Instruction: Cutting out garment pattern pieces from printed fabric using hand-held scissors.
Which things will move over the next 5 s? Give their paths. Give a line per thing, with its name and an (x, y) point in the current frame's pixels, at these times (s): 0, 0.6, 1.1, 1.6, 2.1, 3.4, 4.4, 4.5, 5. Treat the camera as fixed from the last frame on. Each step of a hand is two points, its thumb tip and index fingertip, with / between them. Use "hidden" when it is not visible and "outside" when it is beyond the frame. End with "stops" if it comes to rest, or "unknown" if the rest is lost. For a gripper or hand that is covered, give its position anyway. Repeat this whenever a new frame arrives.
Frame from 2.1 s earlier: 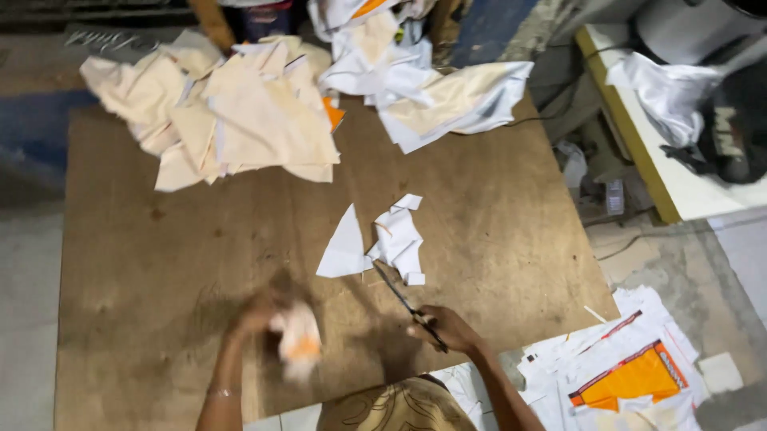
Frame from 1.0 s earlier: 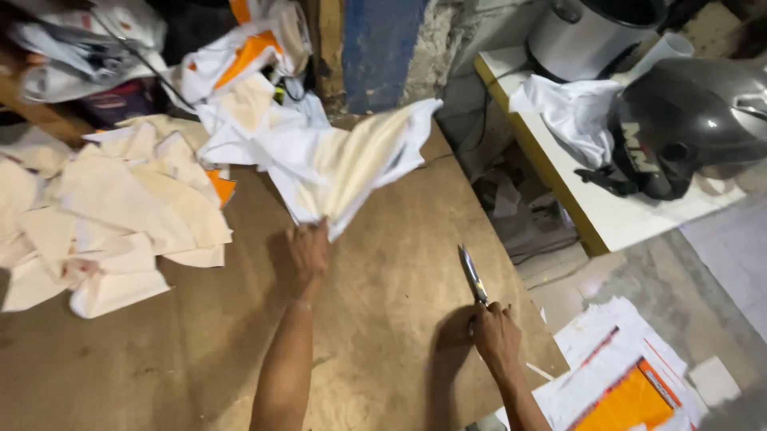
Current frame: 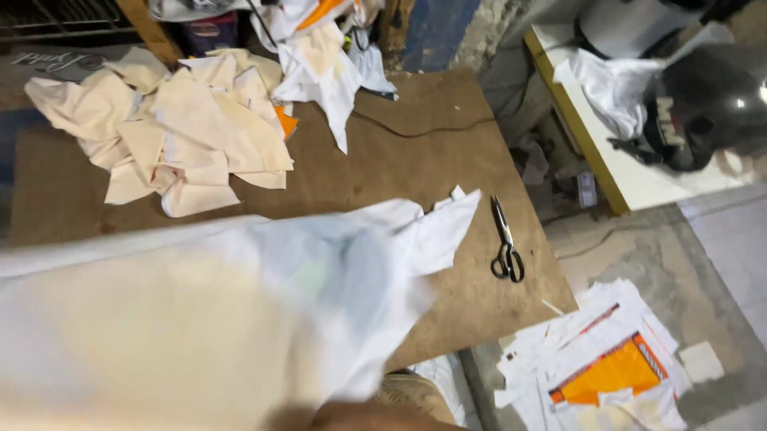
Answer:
white fabric printed with orange and black panels: (192, 323) (245, 240) (220, 276) (221, 275) (216, 293) (216, 293) (213, 288) (216, 286) (225, 290)
white fabric with dark patch: (437, 233) (405, 244) (382, 268) (414, 290) (399, 294) (324, 97) (378, 238) (379, 217) (297, 60)
right hand: (357, 363)/(306, 309) (385, 230)/(388, 214) (422, 284)/(423, 269) (486, 314)/(484, 300) (397, 331)/(398, 321) (600, 19)/(601, 7) (402, 204)/(401, 205) (381, 149)/(392, 154) (367, 206)/(364, 202)

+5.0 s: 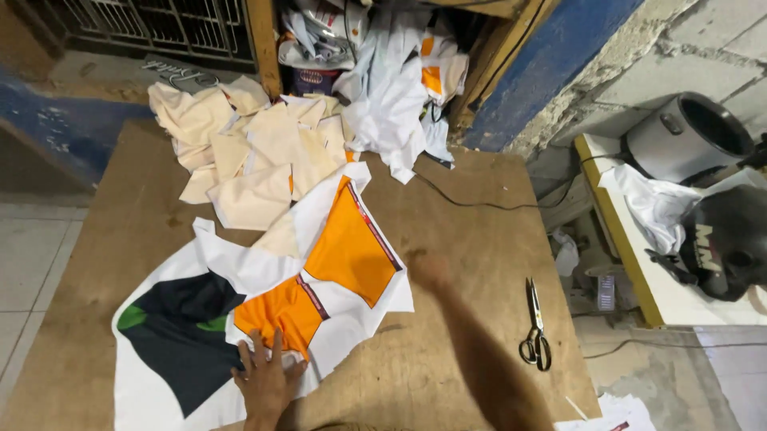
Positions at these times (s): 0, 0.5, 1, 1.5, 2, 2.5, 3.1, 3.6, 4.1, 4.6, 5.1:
white fabric printed with orange and black panels: (264, 305) (364, 292) (335, 312) (360, 309) (445, 311) (404, 377) (334, 250) (331, 245) (334, 265) (328, 316) (330, 338)
left hand: (300, 356)/(273, 322) (237, 368)/(202, 341) (157, 382)/(137, 380) (222, 322)/(201, 316) (411, 334)/(409, 330) (105, 401)/(97, 378) (198, 193)/(192, 181) (184, 306)/(174, 302) (167, 335)/(164, 334) (145, 405)/(145, 391) (186, 353)/(178, 342)
right hand: (410, 256)/(406, 252) (464, 321)/(464, 299) (460, 358)/(488, 345) (450, 320)/(462, 303) (476, 254)/(466, 246) (738, 245)/(721, 255) (485, 184)/(496, 178) (470, 285)/(482, 283) (487, 306)/(489, 313) (511, 386)/(519, 375) (483, 353)/(489, 344)

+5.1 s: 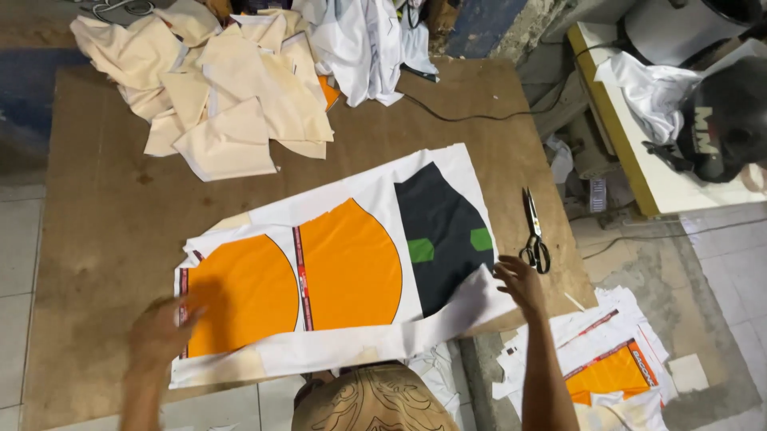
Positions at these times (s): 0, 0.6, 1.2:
white fabric printed with orange and black panels: (342, 273) (343, 254) (335, 239)
left hand: (201, 308)/(191, 299) (245, 218)/(224, 202) (200, 318)/(181, 315)
right hand: (493, 267)/(497, 258) (430, 167)/(436, 149) (485, 254)/(496, 249)

